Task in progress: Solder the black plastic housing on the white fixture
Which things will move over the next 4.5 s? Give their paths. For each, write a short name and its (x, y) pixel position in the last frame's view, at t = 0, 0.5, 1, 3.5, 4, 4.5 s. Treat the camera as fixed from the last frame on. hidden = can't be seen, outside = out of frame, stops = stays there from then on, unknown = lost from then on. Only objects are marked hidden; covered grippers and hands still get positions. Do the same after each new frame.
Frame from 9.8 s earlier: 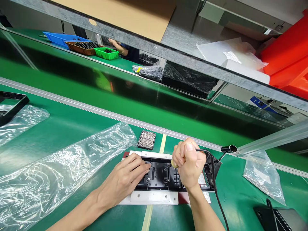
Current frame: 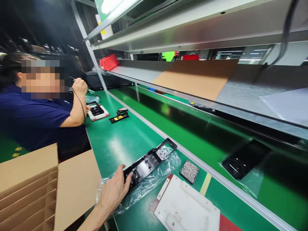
black plastic housing: hidden hidden (199, 224) outside stops

